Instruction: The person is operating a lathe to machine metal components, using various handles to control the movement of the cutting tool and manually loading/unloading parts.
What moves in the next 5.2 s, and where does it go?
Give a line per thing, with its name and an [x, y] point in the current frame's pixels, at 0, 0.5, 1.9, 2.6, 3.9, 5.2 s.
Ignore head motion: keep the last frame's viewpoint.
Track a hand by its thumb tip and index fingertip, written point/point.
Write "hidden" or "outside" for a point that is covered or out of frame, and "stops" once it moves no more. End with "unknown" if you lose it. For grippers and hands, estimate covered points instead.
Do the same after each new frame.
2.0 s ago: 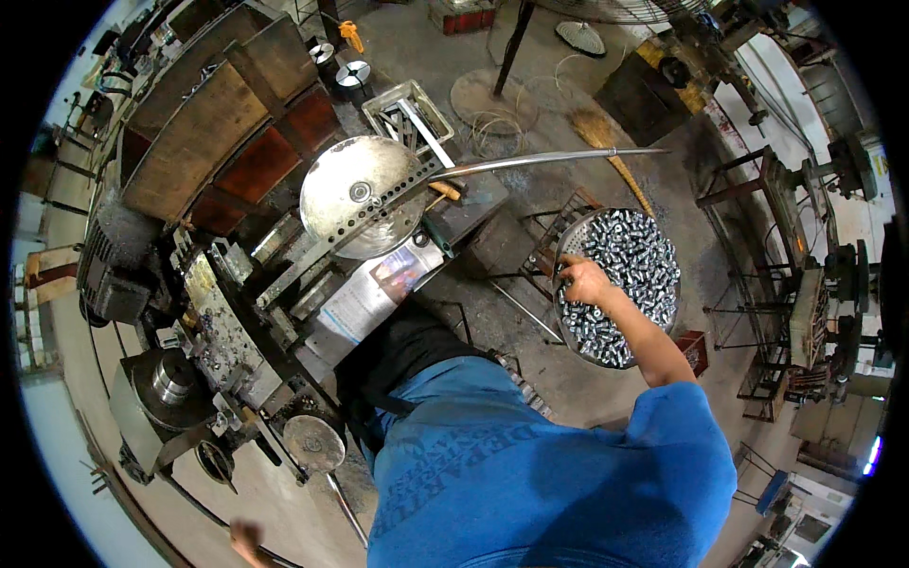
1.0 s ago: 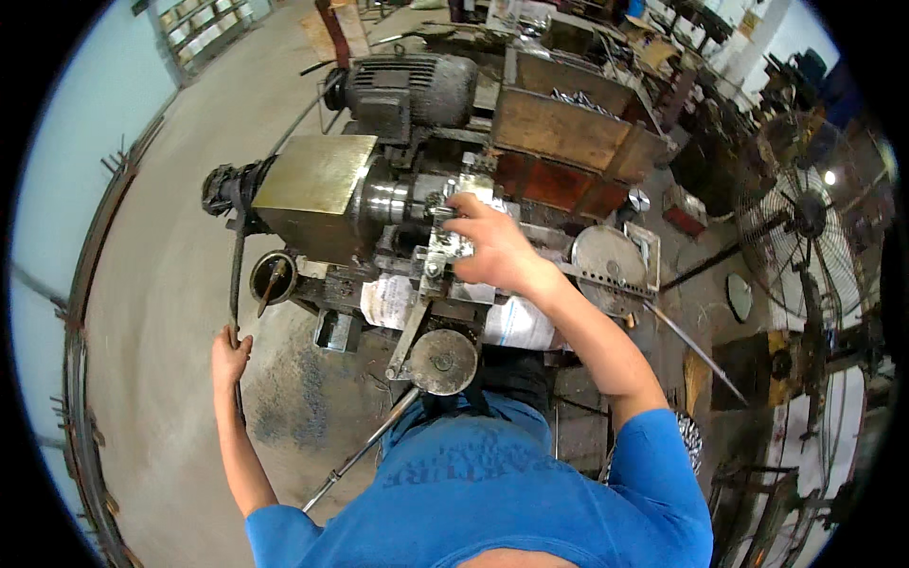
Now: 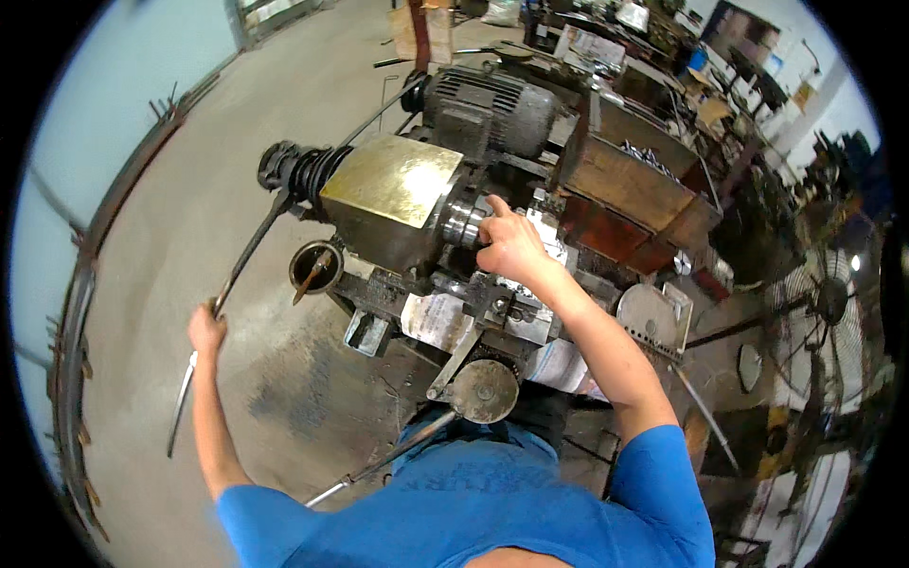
long bent steel clamping lever: [214, 312] [235, 312] [235, 312] [235, 312] [259, 309] [252, 317]
round steel feed disc: [646, 318] [646, 318] [630, 329] [646, 326] stops
lathe carriage with tool post: [528, 291] [528, 291] [502, 277] [526, 280] stops
left hand: [219, 308]/[215, 301] [340, 332]/[340, 326] [342, 329]/[336, 309] [355, 343]/[344, 336] [273, 312]/[271, 314] [270, 312]/[268, 313]
right hand: [493, 254]/[495, 241] [670, 369]/[672, 358] [690, 420]/[705, 413] [671, 361]/[685, 339] [619, 177]/[634, 148] [649, 443]/[654, 428]

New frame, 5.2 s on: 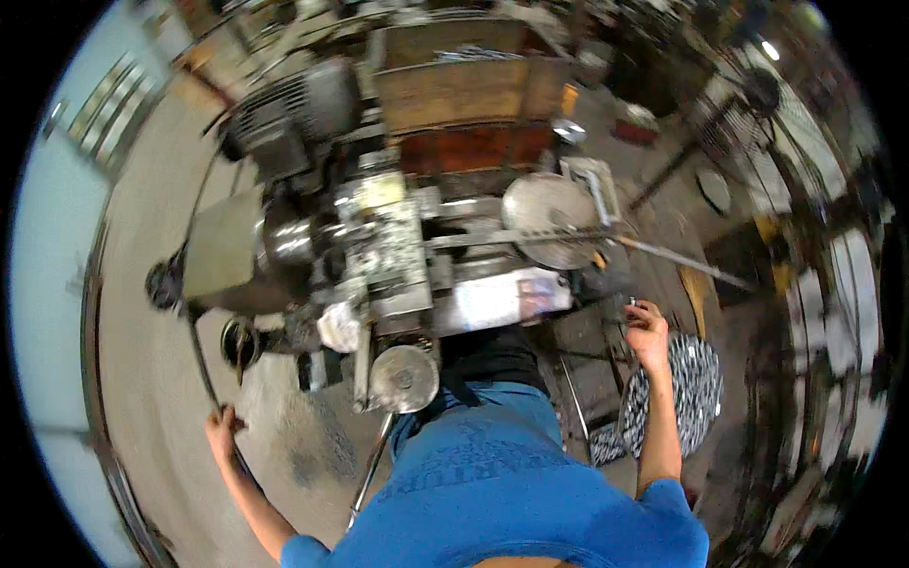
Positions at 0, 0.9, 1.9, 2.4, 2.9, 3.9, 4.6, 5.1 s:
long bent steel clamping lever: [222, 419] [252, 442] [204, 427] [204, 427] [204, 427] [204, 427] [228, 431] [211, 440]
shiny steel feed lever: [685, 261] [685, 261] [685, 261] [656, 330] [633, 350] [683, 256] stops
small shiny metal part: [631, 304] [333, 221] [337, 235] [337, 235] [337, 235] [337, 235] [327, 234] [450, 26]
left hand: [228, 407]/[230, 408] [250, 448]/[244, 451] [296, 381]/[295, 373] [313, 431]/[308, 426] [307, 412]/[301, 406] [311, 386]/[300, 384] [243, 427]/[232, 437] [352, 381]/[385, 326]
right hand: [627, 329]/[625, 311] [322, 251]/[325, 237] [613, 239]/[609, 218] [645, 327]/[655, 317] [621, 349]/[637, 338] [494, 241]/[487, 206] [338, 258]/[337, 250] [446, 124]/[426, 78]

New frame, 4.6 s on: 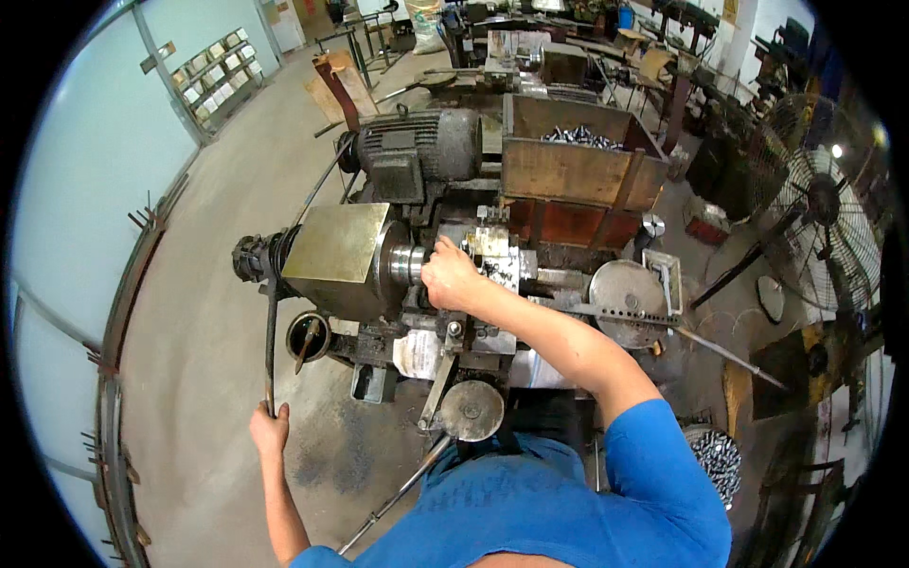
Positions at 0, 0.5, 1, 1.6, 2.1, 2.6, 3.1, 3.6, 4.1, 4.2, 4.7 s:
long bent steel clamping lever: [270, 405] [268, 404] [268, 404] [251, 377] [266, 384] [268, 425] [268, 425] [268, 425] [231, 410] [226, 404] [239, 390]
small shiny metal part: [429, 264] [584, 114] hidden hidden hidden hidden hidden hidden hidden hidden hidden
small shiny metal part: hidden hidden hidden [681, 461] [704, 441] [517, 330] [467, 323] [446, 252] [445, 249] [439, 251] [437, 268]
left hand: [289, 406]/[274, 410] [488, 380]/[532, 343] [637, 556]/[706, 504] [245, 365]/[244, 363] [258, 372]/[257, 369] [496, 337]/[504, 358] [446, 341]/[446, 335] [264, 422]/[255, 414] [235, 419]/[232, 416] [227, 412]/[224, 408] [366, 395]/[357, 385]
right hand: [443, 288]/[443, 281] [572, 203]/[566, 160] [668, 320]/[666, 290] [677, 459]/[681, 458] [690, 443]/[691, 443] [537, 385]/[516, 351] [480, 360]/[466, 338] [449, 285]/[451, 272] [433, 271]/[440, 264] [433, 272]/[438, 264] [589, 311]/[587, 292]

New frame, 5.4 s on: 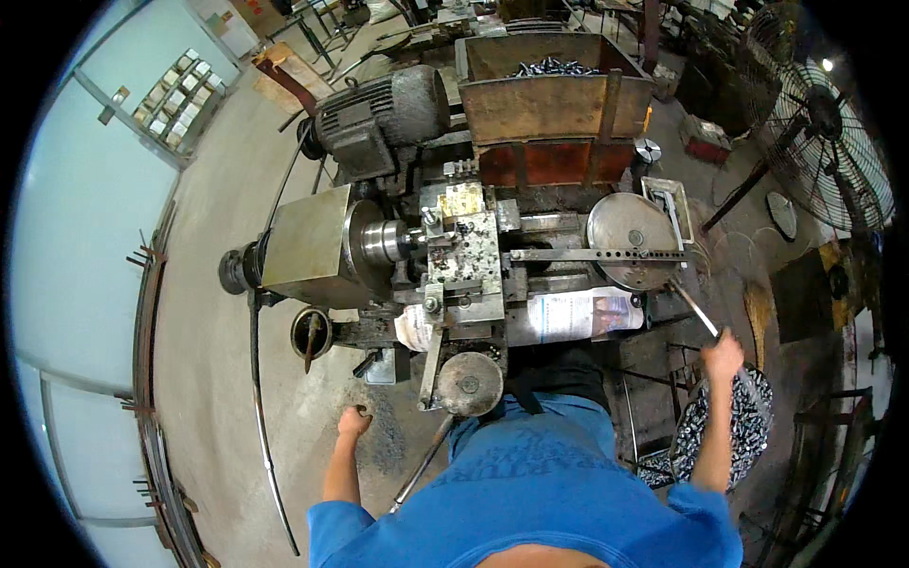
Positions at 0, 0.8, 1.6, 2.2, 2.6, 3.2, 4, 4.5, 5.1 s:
long bent steel clamping lever: [259, 400] [259, 400] [259, 400] [277, 410] [288, 397] [273, 398] [270, 385] [275, 419] [275, 419]
shiny steel feed lever: [723, 348] [725, 348] [751, 291] stops
small shiny metal part: hidden hidden hidden hidden hidden hidden [717, 376] [681, 321] [476, 297]
left hand: [371, 415]/[364, 406] [358, 386]/[348, 378] [381, 372]/[370, 370] [272, 404]/[272, 416] [297, 397]/[296, 405] [286, 386]/[288, 386] [293, 377]/[291, 376] [288, 347]/[284, 334] [458, 299]/[462, 320]
right hand: [712, 349]/[725, 336] [714, 344]/[728, 329] [658, 266]/[665, 233] [421, 263]/[419, 249] [426, 250]/[428, 233] [646, 198]/[642, 162] [706, 390]/[714, 385] [681, 356]/[679, 331] [495, 360]/[468, 327]

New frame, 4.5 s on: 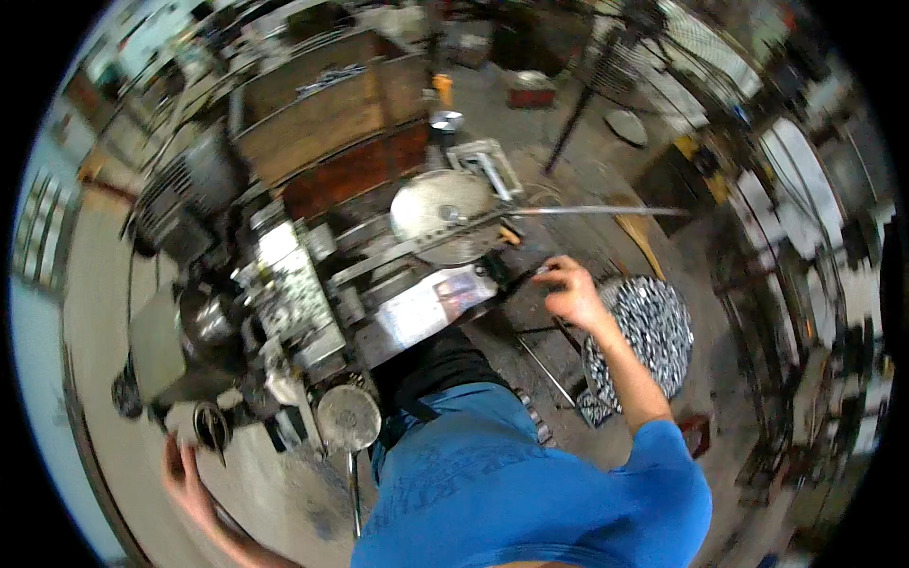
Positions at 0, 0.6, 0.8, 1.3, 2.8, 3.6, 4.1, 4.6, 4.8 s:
shiny steel feed lever: [599, 210] [599, 210] [599, 210] [599, 210] [616, 220] [580, 319] [610, 212] stops
round steel feed disc: [446, 216] [446, 216] [446, 216] [446, 216] [474, 209] [468, 213] [472, 215] [452, 212] [452, 212]
lathe carriage with tool post: [291, 298] [291, 298] [291, 298] [291, 298] [327, 281] [301, 299] [317, 288] [301, 290] [301, 290]
small shiny metal part: [541, 270] [319, 331] [281, 333] [260, 279] [259, 292] stops
left hand: [191, 444]/[184, 434] [290, 345]/[306, 362] [253, 362]/[262, 363] [241, 519]/[231, 518] [281, 451]/[273, 447] [286, 461]/[280, 457] [286, 421]/[280, 429] [295, 434]/[285, 435] [270, 444]/[262, 441]
right hand: [551, 303]/[540, 281] [346, 388]/[308, 367] [302, 375]/[270, 359] [266, 316]/[261, 300] [606, 227]/[606, 212] [573, 326]/[586, 311] [594, 209]/[599, 196] [529, 214]/[527, 183] [349, 278]/[326, 249]

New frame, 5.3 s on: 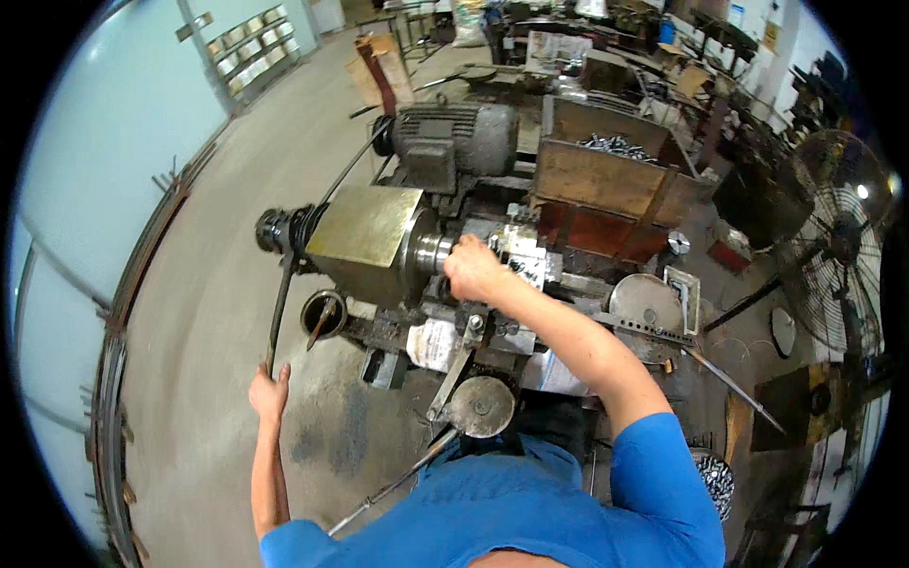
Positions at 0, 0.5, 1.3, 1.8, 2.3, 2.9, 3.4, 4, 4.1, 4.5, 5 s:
long bent steel clamping lever: [270, 372] [277, 369] [278, 356] [271, 357] [281, 352] [285, 392] [285, 392] [281, 403] [283, 400] [232, 380] [240, 367]
small shiny metal part: [453, 254] [495, 230] hidden hidden hidden hidden hidden hidden hidden hidden hidden
small shiny metal part: hidden hidden hidden hidden [695, 471] [550, 361] [502, 352] [459, 253] [458, 249] [451, 247] [459, 259]
left hand: [286, 365]/[269, 366] [295, 368]/[293, 365] [288, 351]/[284, 354] [289, 360]/[281, 357] [286, 353]/[279, 341] [539, 350]/[548, 374] [496, 363]/[488, 368] [274, 398]/[274, 389] [277, 397]/[279, 392] [233, 385]/[229, 380] [370, 381]/[362, 372]
right hand: [463, 282]/[464, 275] [497, 252]/[504, 240] [707, 449]/[710, 440] [670, 470]/[677, 468] [688, 473]/[689, 471] [566, 410]/[551, 373] [524, 390]/[510, 369] [466, 276]/[470, 265] [456, 271]/[466, 262] [454, 260]/[463, 256] [596, 316]/[594, 298]

